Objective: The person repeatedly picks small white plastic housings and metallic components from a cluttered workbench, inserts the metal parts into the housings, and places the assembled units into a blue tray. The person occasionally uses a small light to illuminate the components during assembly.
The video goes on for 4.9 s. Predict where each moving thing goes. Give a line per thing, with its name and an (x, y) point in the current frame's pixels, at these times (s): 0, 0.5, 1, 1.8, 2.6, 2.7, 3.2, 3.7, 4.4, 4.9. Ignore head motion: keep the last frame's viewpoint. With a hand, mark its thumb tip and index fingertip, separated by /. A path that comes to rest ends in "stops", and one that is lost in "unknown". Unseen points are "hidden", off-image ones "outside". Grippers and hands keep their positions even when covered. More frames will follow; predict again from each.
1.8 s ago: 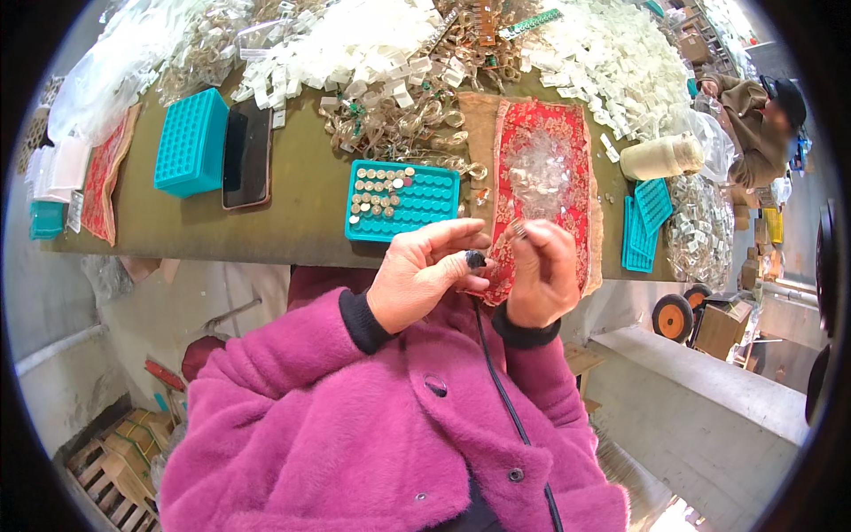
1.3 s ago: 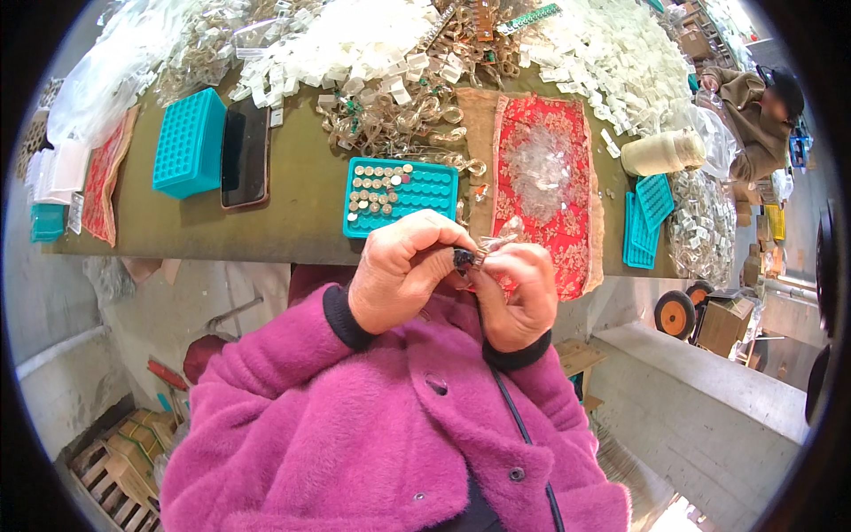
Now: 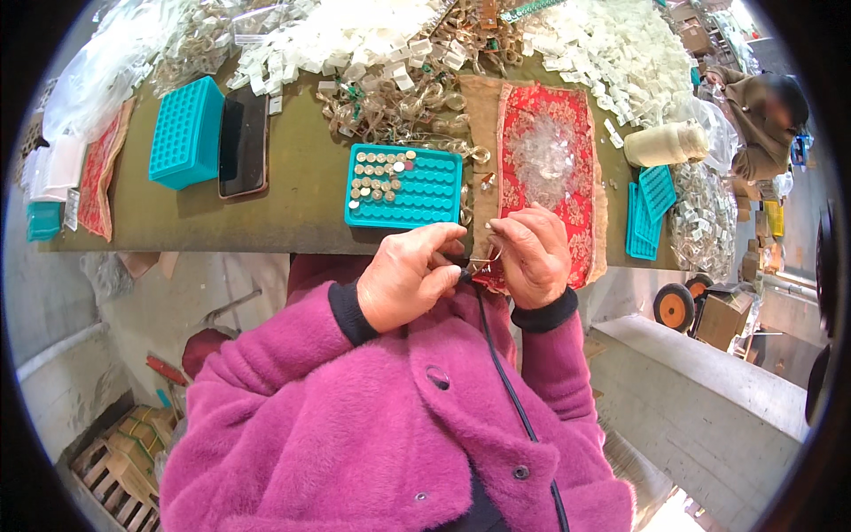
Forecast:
clear LED strip with green circuit board: (487, 258) (472, 264) (450, 273) (414, 281) (444, 239) (446, 241) (440, 245) (421, 260) (435, 261) (450, 271)
small white hinged plastic housing: hidden hidden hidden hidden (262, 76) (254, 89) (399, 253) (400, 262) (399, 244) (397, 254)
left hand: (445, 269)/(463, 234) (438, 266)/(453, 250) (427, 273)/(440, 262) (401, 276)/(408, 264) (254, 88)/(255, 79) (250, 96)/(249, 82) (402, 269)/(409, 236) (403, 275)/(406, 245) (402, 264)/(408, 232) (401, 268)/(401, 238)
right hand: (498, 237)/(499, 221) (482, 268)/(483, 245) (449, 277)/(451, 268) (420, 274)/(420, 260) (455, 247)/(454, 236) (456, 248)/(455, 236) (447, 261)/(449, 247) (426, 272)/(427, 256) (426, 267)/(429, 252) (431, 261)/(433, 256)

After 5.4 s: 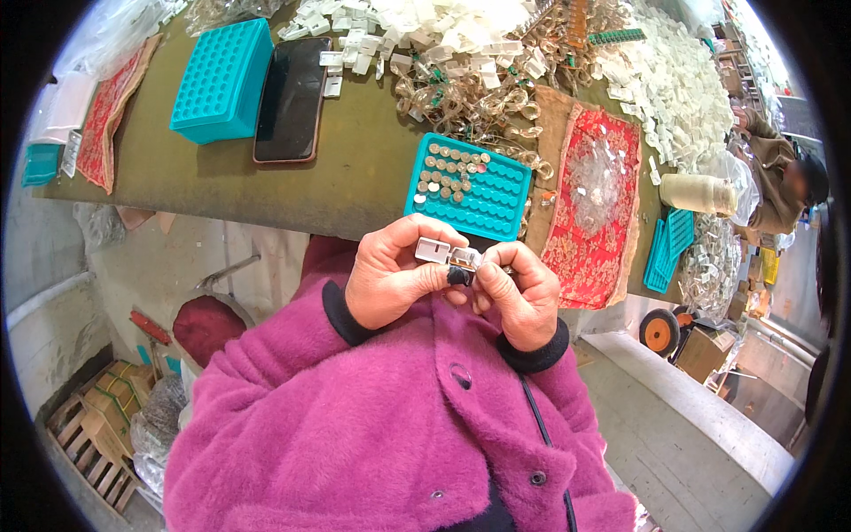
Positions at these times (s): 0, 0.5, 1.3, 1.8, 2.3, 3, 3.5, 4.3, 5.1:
clear LED strip with green circuit board: (500, 271) (441, 252) (452, 256) (447, 298) (445, 302) (449, 250) (445, 303) (467, 313) (466, 308)
small white hinged plastic housing: (447, 254) (407, 241) (427, 232) (447, 243) (458, 251) (422, 224) (455, 255) (477, 271) (489, 283)
left hand: (455, 273)/(456, 241) (412, 253)/(424, 231) (431, 255)/(440, 237) (445, 272)/(453, 240) (440, 272)/(455, 250) (420, 252)/(432, 221) (442, 279)/(454, 256) (471, 296)/(484, 267) (471, 285)/(494, 268)
right hand: (482, 268)/(481, 267) (472, 217)/(480, 196) (482, 205)/(484, 197) (472, 253)/(472, 249) (463, 262)/(467, 245) (463, 229)/(464, 227) (465, 266)/(465, 282) (489, 286)/(473, 285) (504, 284)/(492, 290)

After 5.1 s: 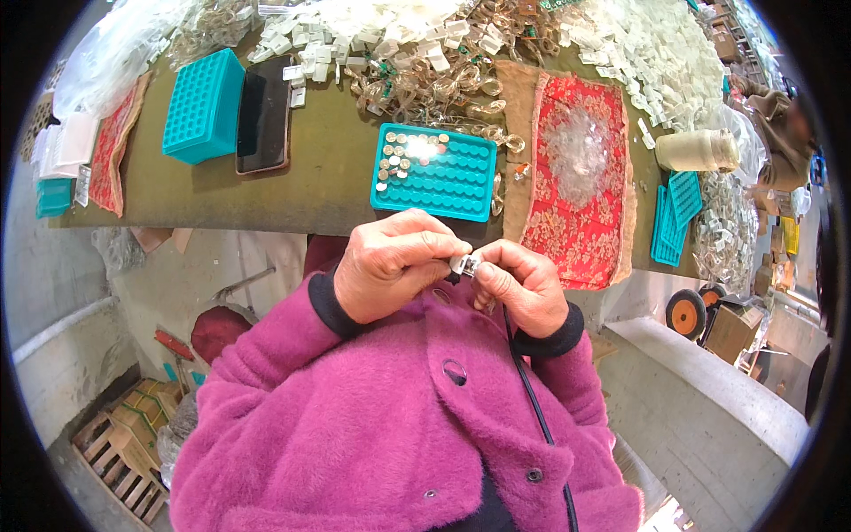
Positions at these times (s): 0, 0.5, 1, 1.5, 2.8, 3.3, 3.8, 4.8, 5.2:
clear LED strip with green circuit board: (441, 293) (503, 280) (485, 272) (459, 279) (442, 290) (432, 293) (432, 294) (438, 265) (441, 266)
small white hinged plastic housing: (464, 265) (478, 275) (450, 261) (456, 254) (449, 258) (446, 253) (457, 255) (487, 238) (484, 246)
left hand: (445, 268)/(463, 248) (463, 286)/(482, 266) (446, 275)/(457, 253) (443, 264)/(457, 246) (436, 268)/(441, 239) (434, 256)/(431, 235) (444, 256)/(442, 234) (472, 235)/(479, 220) (463, 237)/(480, 222)
right hand: (480, 265)/(471, 273) (476, 283)/(478, 288) (561, 202)/(566, 196) (575, 209)/(573, 200) (573, 221)/(580, 214) (567, 231)/(574, 230) (558, 237)/(565, 226) (544, 236)/(543, 225) (502, 250)/(509, 240)

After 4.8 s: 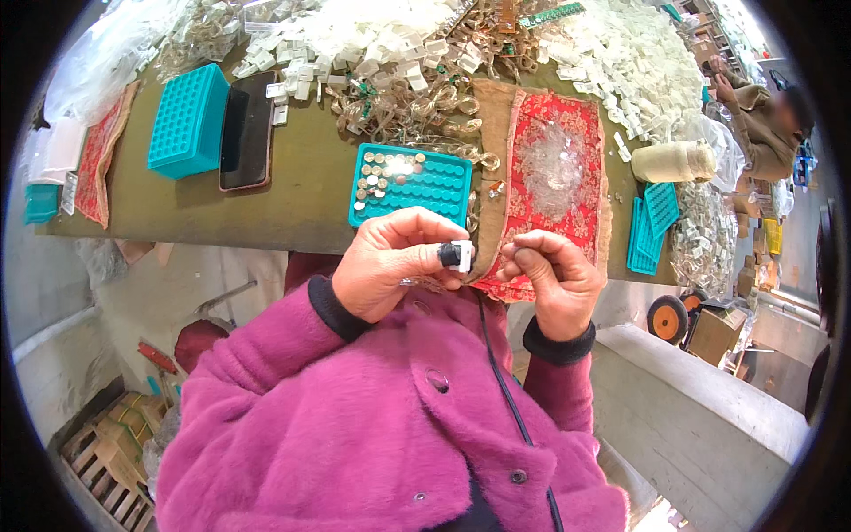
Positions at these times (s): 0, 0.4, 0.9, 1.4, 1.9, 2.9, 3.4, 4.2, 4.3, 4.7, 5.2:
clear LED strip with green circuit board: (415, 282) (418, 283) (403, 291) (393, 315) outside hidden hidden hidden hidden hidden hidden
small white hinged plastic housing: (461, 255) (459, 262) (443, 271) (424, 294) outside hidden hidden hidden hidden hidden hidden
clear LED strip with green circuit board: hidden hidden hidden hidden (495, 190) (453, 260) (431, 276) (423, 282) (424, 281) (456, 253) (446, 255)
left hand: (447, 253)/(454, 238) (438, 254)/(455, 239) (430, 264)/(445, 253) (414, 290)/(432, 273) outside (429, 258)/(439, 243) (416, 279)/(419, 261) (418, 293)/(416, 275) (415, 289)/(418, 268) (306, 85)/(306, 63) (310, 134)/(313, 108)
right hand: (518, 251)/(517, 241) (477, 266)/(483, 256) (457, 274)/(464, 263) (438, 299)/(444, 285) (486, 200)/(503, 184) (461, 270)/(466, 234) (439, 283)/(443, 269) (432, 281)/(437, 265) (438, 279)/(440, 265) (461, 258)/(466, 251) (450, 262)/(457, 253)

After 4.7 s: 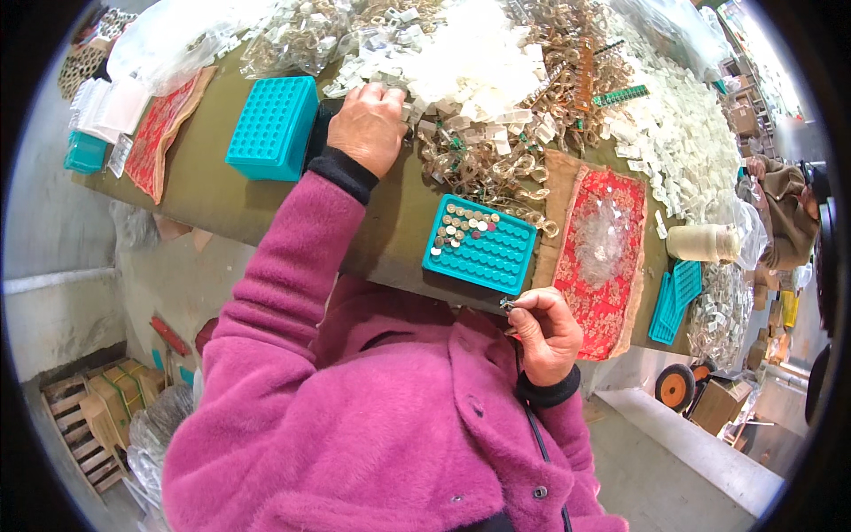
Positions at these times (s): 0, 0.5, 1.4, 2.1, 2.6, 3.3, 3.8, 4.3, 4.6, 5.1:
clear LED strip with green circuit board: (509, 306) (500, 306) (494, 315) (482, 306) (478, 301) (508, 321) (494, 345) (446, 288) (441, 286) (447, 311)
small white hinged plastic housing: hidden (403, 144) (425, 256) (462, 298) (458, 294) (466, 301) (457, 298) (417, 276) (419, 282) (435, 277)
left hand: (394, 121)/(398, 100) (391, 169)/(400, 146) (417, 238)/(429, 217) (465, 311)/(472, 276) (461, 312)/(472, 285) (461, 306)/(477, 290) (454, 306)/(467, 290) (422, 295)/(432, 278) (412, 300)/(424, 284) (435, 298)/(443, 276)
right hand: (512, 311)/(518, 306) (503, 314)/(511, 307) (499, 318)/(505, 313) (484, 313)/(495, 305) (480, 317)/(487, 306) (487, 306)/(498, 300) (488, 310)/(485, 311) (497, 232)/(502, 213) (494, 231)/(502, 218) (496, 239)/(499, 232)

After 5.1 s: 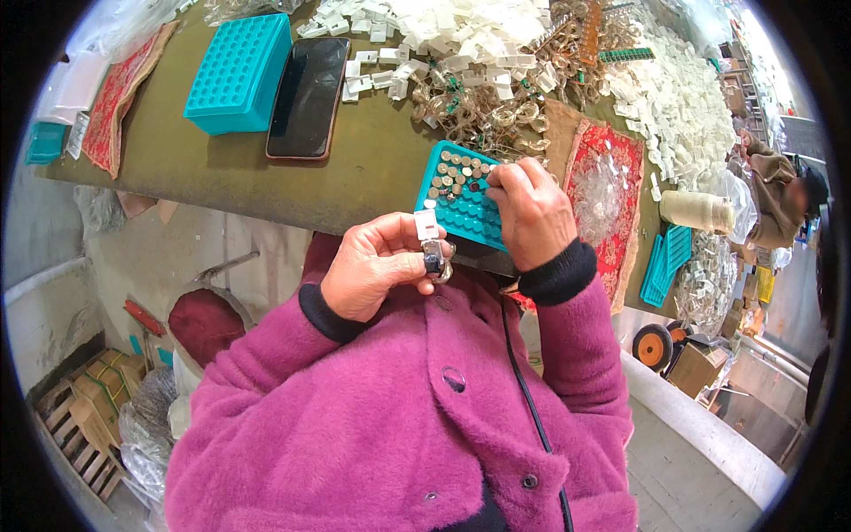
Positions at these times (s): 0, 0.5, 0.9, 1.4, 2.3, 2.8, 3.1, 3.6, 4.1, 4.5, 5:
clear LED strip with green circuit board: (443, 271) (441, 290) (421, 267) (426, 288) (398, 239) (410, 271) (440, 287) (487, 311) (491, 340) (512, 338) (512, 337)
small white hinged plastic housing: (428, 233) (431, 241) (407, 224) (428, 245) (378, 197) (396, 224) (435, 250) (467, 261) (480, 278) (483, 287) (492, 289)
silver button battery: (429, 203) (429, 203) (431, 206) (427, 257) hidden hidden hidden hidden hidden hidden hidden
left hand: (429, 256)/(437, 232) (423, 262)/(435, 247) (406, 246)/(415, 226) (415, 267)/(425, 245) (366, 216)/(386, 196) (400, 254)/(398, 221) (422, 270)/(429, 248) (466, 286)/(476, 268) (473, 294)/(486, 259) (472, 294)/(487, 270) (477, 294)/(497, 278)
right hand: (494, 191)/(498, 183) (452, 257)/(450, 245) (440, 209)/(443, 199) (432, 260)/(436, 271) (415, 94)/(418, 93) (419, 247)/(419, 251) (444, 262)/(448, 278) (499, 274)/(495, 263) (490, 293)/(475, 301) (499, 286)/(487, 297) (497, 294)/(492, 297)

